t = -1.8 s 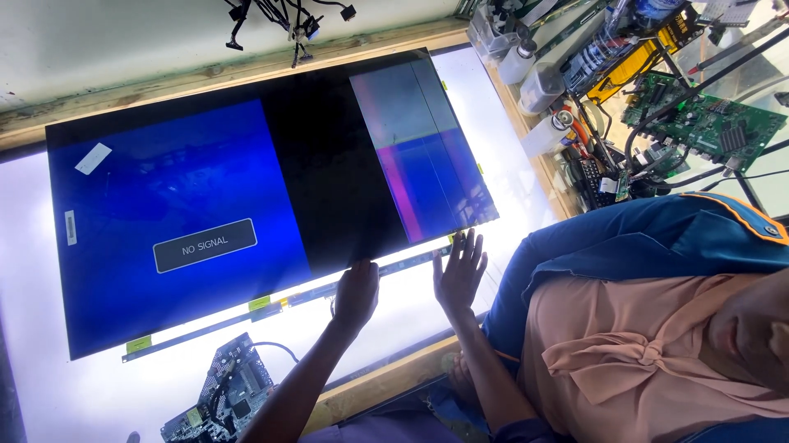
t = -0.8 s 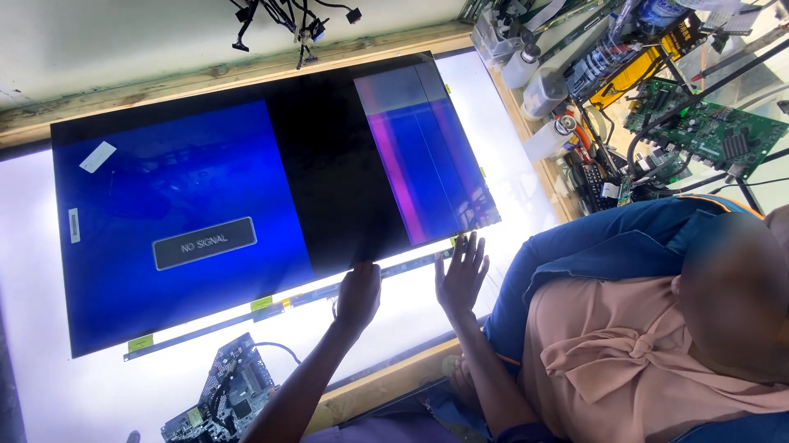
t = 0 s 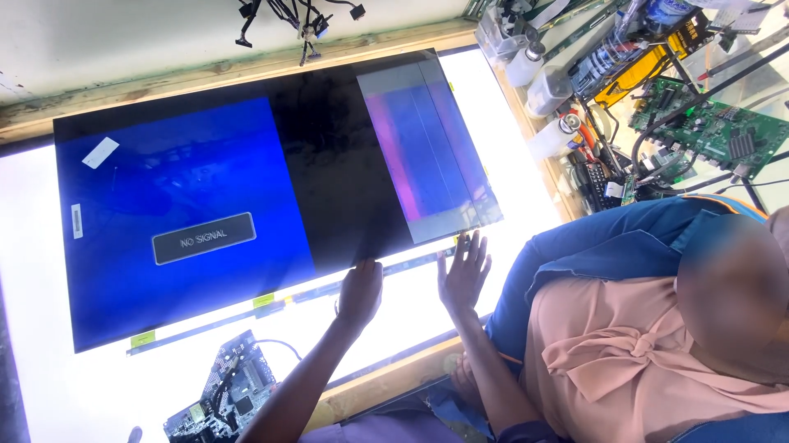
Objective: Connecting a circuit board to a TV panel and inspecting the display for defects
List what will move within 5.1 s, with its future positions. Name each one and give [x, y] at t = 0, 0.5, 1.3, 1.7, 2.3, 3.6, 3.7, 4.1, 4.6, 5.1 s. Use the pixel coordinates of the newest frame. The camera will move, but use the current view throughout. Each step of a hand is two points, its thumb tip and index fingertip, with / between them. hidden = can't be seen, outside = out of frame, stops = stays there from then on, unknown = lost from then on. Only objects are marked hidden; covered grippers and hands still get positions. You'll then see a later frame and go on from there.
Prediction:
right hand: [439, 252]/[462, 235] [439, 251]/[461, 234] [438, 251]/[461, 234] [438, 251]/[460, 235] [438, 251]/[461, 237] [442, 252]/[472, 238] [443, 252]/[471, 238] [468, 256]/[483, 245] [471, 258]/[466, 255] [471, 261]/[465, 251]

